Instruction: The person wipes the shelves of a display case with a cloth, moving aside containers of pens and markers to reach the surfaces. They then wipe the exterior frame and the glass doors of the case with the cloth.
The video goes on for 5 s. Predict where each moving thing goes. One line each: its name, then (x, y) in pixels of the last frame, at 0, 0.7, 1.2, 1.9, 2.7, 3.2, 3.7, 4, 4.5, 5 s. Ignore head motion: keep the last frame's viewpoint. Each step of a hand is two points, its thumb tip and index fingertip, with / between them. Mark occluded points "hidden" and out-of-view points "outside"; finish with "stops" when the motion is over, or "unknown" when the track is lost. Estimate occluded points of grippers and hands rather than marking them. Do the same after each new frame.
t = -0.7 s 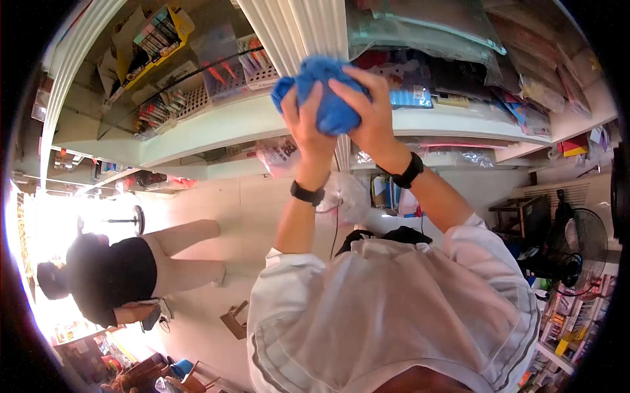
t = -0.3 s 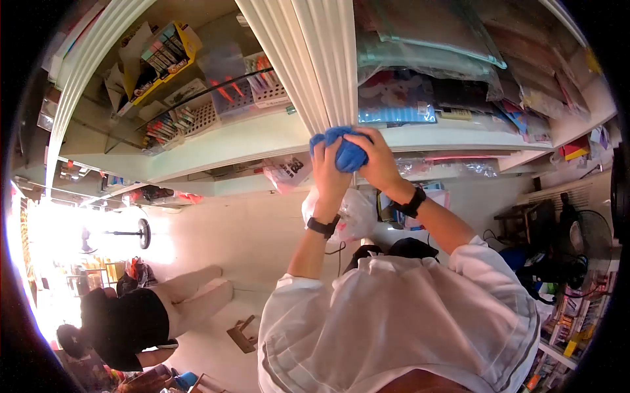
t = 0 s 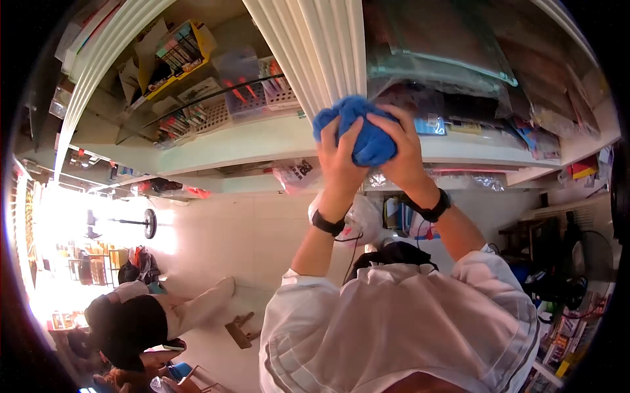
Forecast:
blue cloth: (358, 131) (350, 146) (333, 151) (274, 88) (239, 105) (225, 108) (237, 110) (196, 111) (193, 106) (133, 139)
left hand: (370, 144)/(360, 118) (355, 158)/(349, 134) (330, 161)/(330, 145) (280, 101)/(268, 75) (247, 115)/(229, 94) (234, 118)/(219, 101) (241, 122)/(232, 103) (208, 120)/(191, 98) (199, 117)/(189, 95) (141, 142)/(130, 127)
right hand: (371, 147)/(369, 115) (364, 164)/(357, 133) (338, 166)/(335, 152) (279, 100)/(273, 81) (240, 115)/(227, 95) (229, 119)/(214, 96) (242, 118)/(230, 94) (207, 116)/(186, 96) (198, 109)/(183, 92) (138, 139)/(124, 130)

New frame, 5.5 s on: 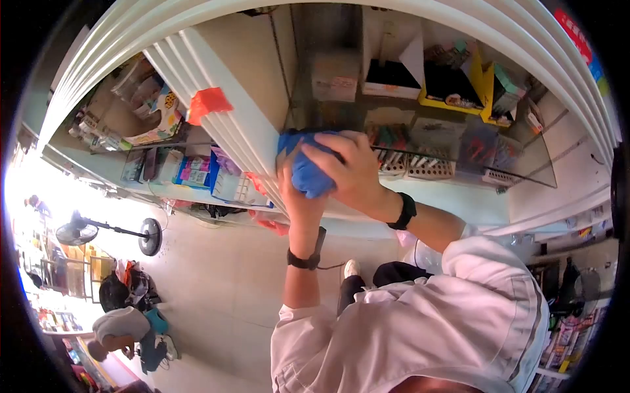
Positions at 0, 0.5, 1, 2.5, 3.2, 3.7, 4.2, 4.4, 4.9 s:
blue cloth: (309, 163) (398, 198) (465, 208) (469, 204) (507, 211) (448, 209) (332, 200) (343, 199) (448, 201)
left hand: (325, 173)/(301, 146) (395, 215)/(397, 197) (457, 228)/(466, 210) (464, 224)/(461, 200) (499, 231)/(505, 213) (444, 233)/(446, 212) (337, 223)/(326, 199) (349, 223)/(341, 202) (446, 224)/(449, 198)
right hand: (316, 170)/(306, 145) (408, 215)/(408, 199) (466, 230)/(476, 216) (471, 221)/(476, 209) (502, 230)/(513, 217) (447, 231)/(454, 221) (340, 222)/(341, 209) (353, 220)/(355, 206) (452, 222)/(460, 205)

